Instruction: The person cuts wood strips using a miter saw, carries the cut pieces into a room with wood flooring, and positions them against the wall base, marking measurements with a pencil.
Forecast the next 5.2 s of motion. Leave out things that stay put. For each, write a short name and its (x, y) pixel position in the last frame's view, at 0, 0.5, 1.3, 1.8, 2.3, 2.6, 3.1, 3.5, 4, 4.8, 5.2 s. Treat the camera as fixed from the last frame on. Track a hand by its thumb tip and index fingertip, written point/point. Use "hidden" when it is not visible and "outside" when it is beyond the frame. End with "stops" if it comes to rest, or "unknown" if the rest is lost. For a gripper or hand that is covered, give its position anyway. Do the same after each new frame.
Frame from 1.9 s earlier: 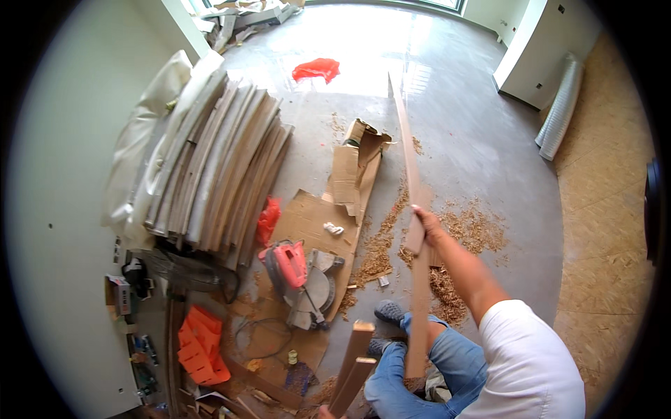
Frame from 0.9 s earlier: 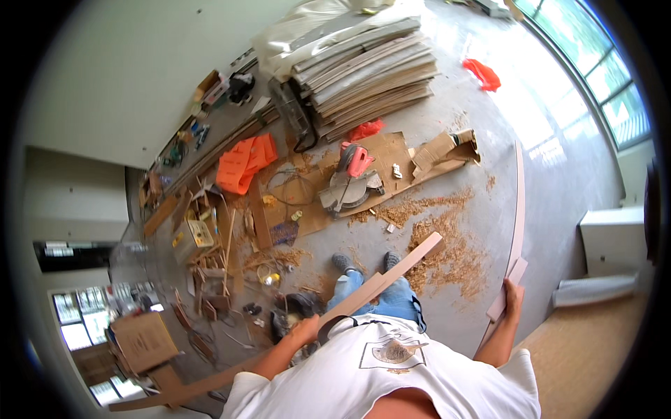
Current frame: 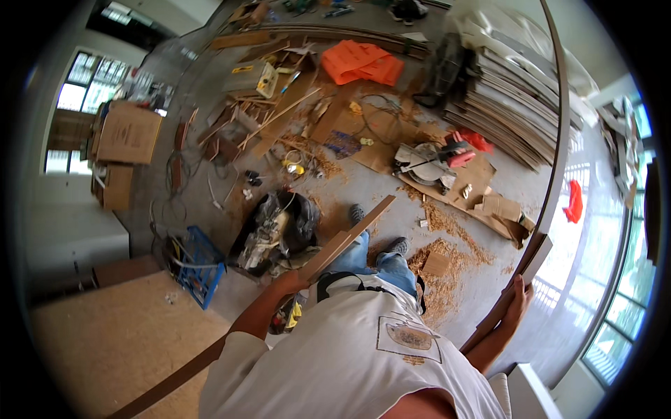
long brown baseboard strip: (550, 204) (397, 128) (267, 85) (231, 96) (185, 118) (172, 121) (165, 117) (160, 106) (155, 79) (182, 24) (187, 9)
short brown baseboard piece: (519, 281) (426, 200) (301, 97) (254, 105) (190, 127) (178, 131) (167, 128) (160, 116) (152, 87) (175, 34) (178, 18)
long brown baseboard strip: (288, 285) (288, 288) (252, 272) (243, 254) (184, 230) (162, 209) (143, 178) (145, 153) (145, 121) (159, 58) (171, 27)
medium brown baseboard piece: (309, 270) (292, 274) (245, 256) (237, 246) (184, 226) (162, 207) (143, 176) (144, 156) (144, 121) (160, 56) (169, 28)
left hand: (309, 287)/(300, 282) (298, 287)/(290, 290) (260, 265)/(265, 272) (248, 249)/(253, 260) (186, 230)/(190, 237) (163, 208)/(167, 214) (144, 176)/(146, 182) (144, 155)/(147, 158) (145, 120)/(146, 124) (158, 58)/(160, 60) (170, 27)/(170, 29)
right hand: (519, 277)/(516, 281) (417, 192)/(425, 194) (289, 96)/(301, 98) (246, 107)/(257, 107) (185, 127)/(195, 128) (173, 132)/(182, 133) (163, 128)/(170, 128) (157, 115)/(162, 115) (148, 89)/(155, 88) (172, 33)/(177, 35) (178, 16)/(181, 18)

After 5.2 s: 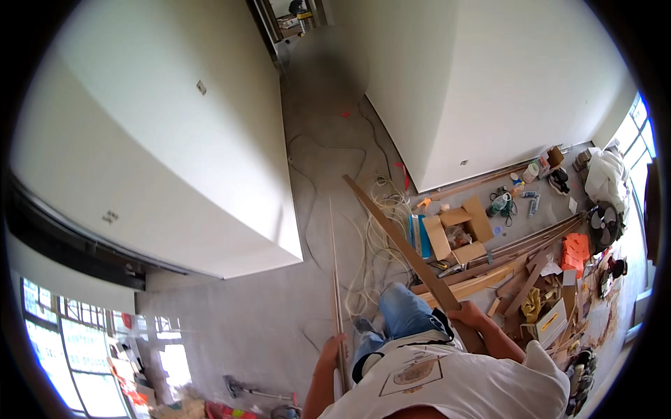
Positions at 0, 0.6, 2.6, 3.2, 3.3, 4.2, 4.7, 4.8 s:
long brown baseboard strip: (428, 278) (372, 169) (317, 38) (316, 22) (316, 24) (310, 16) stops
short brown baseboard piece: (461, 319) (403, 198) (323, 37) (319, 22) (320, 23) (309, 13) stops
long brown baseboard strip: (340, 330) (303, 212) (282, 56) (283, 38) (284, 39) (284, 28) (289, 23) (289, 23)
medium brown baseboard piece: (339, 335) (300, 216) (282, 57) (283, 38) (284, 39) (283, 28) (287, 22) (287, 23)
left hand: (345, 334)/(345, 339) (307, 214)/(310, 221) (284, 55)/(286, 57) (285, 37)/(286, 39) (285, 38)/(286, 40) (286, 27)/(286, 29) (291, 22)/(290, 24) (289, 22)/(288, 24)
right hand: (447, 314)/(451, 315) (383, 188)/(392, 193) (318, 37)/(323, 40) (315, 21)/(318, 25) (316, 22)/(319, 26) (307, 11)/(310, 14) stops

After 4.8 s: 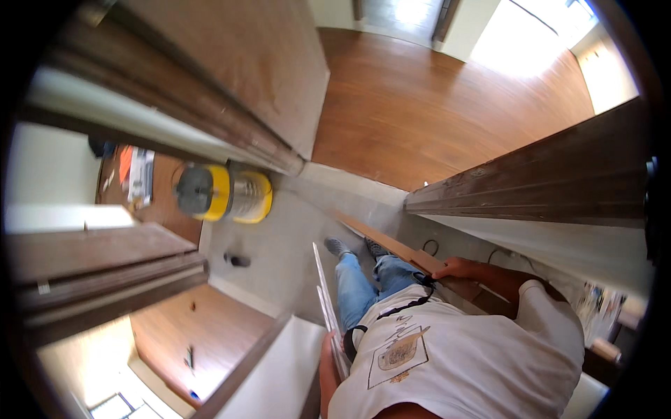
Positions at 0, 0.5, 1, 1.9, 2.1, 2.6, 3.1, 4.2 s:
long brown baseboard strip: (404, 251) (394, 215) (402, 165) (461, 120) (471, 97) (515, 89) (549, 81) (555, 62)
short brown baseboard piece: (446, 275) (415, 256) (411, 213) (455, 149) (466, 119) (512, 108) (550, 97) (562, 74)
long brown baseboard strip: (334, 330) (296, 285) (299, 228) (374, 90) (387, 66) (454, 60) (484, 54) (508, 45)
medium brown baseboard piece: (331, 337) (291, 292) (291, 237) (372, 84) (386, 59) (449, 57) (482, 50) (509, 43)
left hand: (331, 330)/(341, 334) (292, 310)/(299, 313) (278, 263)/(282, 268) (377, 84)/(372, 93) (394, 58)/(392, 65) (468, 52)/(460, 58) (495, 52)/(489, 54) (512, 47)/(507, 39)
right hand: (433, 277)/(440, 275) (401, 247)/(410, 257) (401, 201)/(404, 214) (451, 135)/(451, 149) (462, 106)/(460, 123) (511, 105)/(504, 112) (551, 89)/(545, 95) (560, 69)/(561, 76)

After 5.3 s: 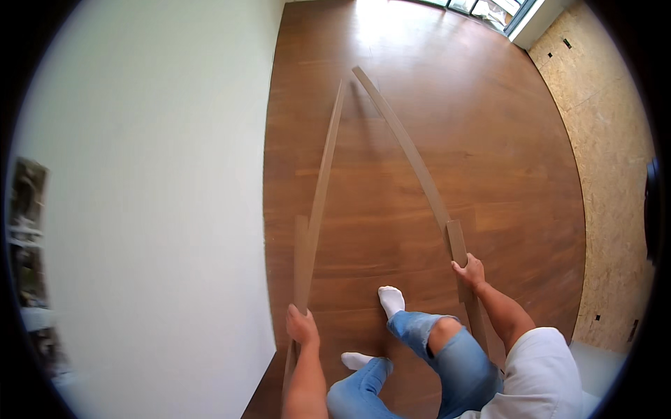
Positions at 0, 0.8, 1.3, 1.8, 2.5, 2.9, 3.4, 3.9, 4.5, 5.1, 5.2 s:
long brown baseboard strip: (437, 207) (414, 206) (420, 226) (418, 196) (414, 195) (403, 189) (313, 213) (270, 245) (273, 280) (271, 272) (274, 271)
short brown baseboard piece: (459, 262) (431, 246) (439, 270) (435, 236) (400, 169) (412, 194) (383, 232) (388, 248) (393, 252) (389, 257) (390, 259)
long brown baseboard strip: (307, 267) (322, 220) (322, 237) (325, 237) (336, 247) stops
medium brown baseboard piece: (300, 299) (318, 247) (318, 269) (321, 273) (336, 273) stops
left hand: (306, 309)/(295, 308) (326, 257)/(314, 253) (322, 271)/(309, 265) (331, 275)/(318, 269) (444, 281)/(446, 281) (432, 253)/(428, 249) (317, 245)/(313, 247) (276, 295)/(274, 298) (283, 328)/(275, 322) (285, 347)/(275, 354) (286, 349)/(279, 356)
right hand: (453, 263)/(463, 260) (426, 249)/(439, 245) (435, 283)/(447, 279) (432, 244)/(441, 237) (395, 175)/(406, 166) (405, 198)/(414, 196) (380, 238)/(384, 234) (387, 258)/(393, 243) (397, 264)/(399, 248) (394, 269)/(397, 252) (395, 271)/(398, 254)

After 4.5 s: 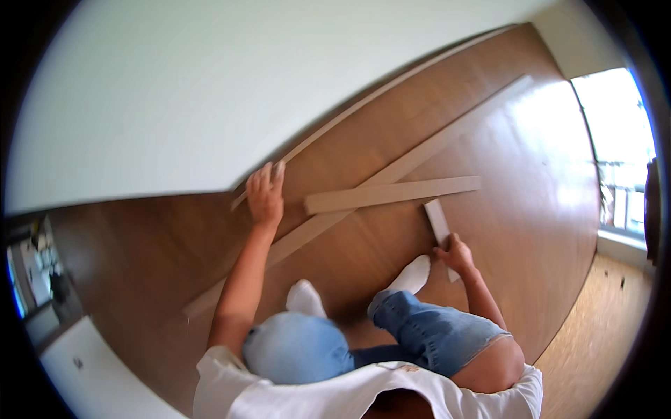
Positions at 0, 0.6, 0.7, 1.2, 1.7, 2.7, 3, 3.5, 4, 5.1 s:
long brown baseboard strip: (325, 128) (334, 118) (337, 122) (340, 101) (323, 117) (343, 103) stops
short brown baseboard piece: (443, 239) (437, 239) (435, 242) (430, 239) (433, 233) (305, 238) (253, 244) (189, 199) (191, 168) (206, 201)
left hand: (274, 180)/(278, 163) (242, 205)/(222, 201) (240, 209)/(223, 208) (226, 198)/(218, 202) (231, 198)/(223, 198) (277, 227)/(283, 225) (264, 225)/(256, 220) (195, 178)/(197, 173) (197, 142)/(202, 141) (189, 195)/(196, 190)
right hand: (436, 252)/(450, 241) (430, 253)/(445, 242) (428, 256)/(443, 245) (421, 254)/(437, 245) (426, 252)/(442, 241) (331, 243)/(331, 218) (287, 249)/(282, 230) (333, 253)/(330, 240) (349, 262)/(345, 253) (403, 203)/(399, 180)

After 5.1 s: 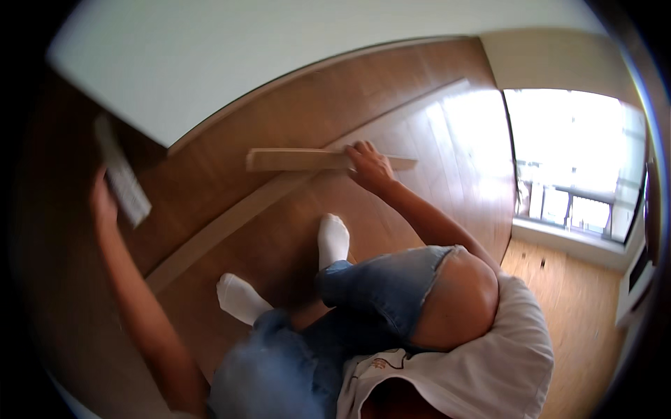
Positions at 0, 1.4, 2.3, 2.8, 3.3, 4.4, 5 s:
short brown baseboard piece: (123, 173) (188, 330) (180, 315) (180, 315) hidden hidden hidden
medium brown baseboard piece: (330, 160) (212, 220) (162, 182) (167, 176) (174, 176) (180, 164) (174, 160)
left hand: (103, 166)/(110, 161) (176, 277)/(159, 259) (209, 230)/(179, 211) (206, 227)/(177, 209) (214, 221)/(184, 202) (209, 196)/(184, 182) (141, 108)/(131, 95)
right hand: (350, 172)/(348, 149) (182, 226)/(169, 207) (156, 182)/(161, 173) (235, 241)/(235, 237) (191, 161)/(175, 153) (275, 243)/(278, 236) (219, 230)/(236, 222)

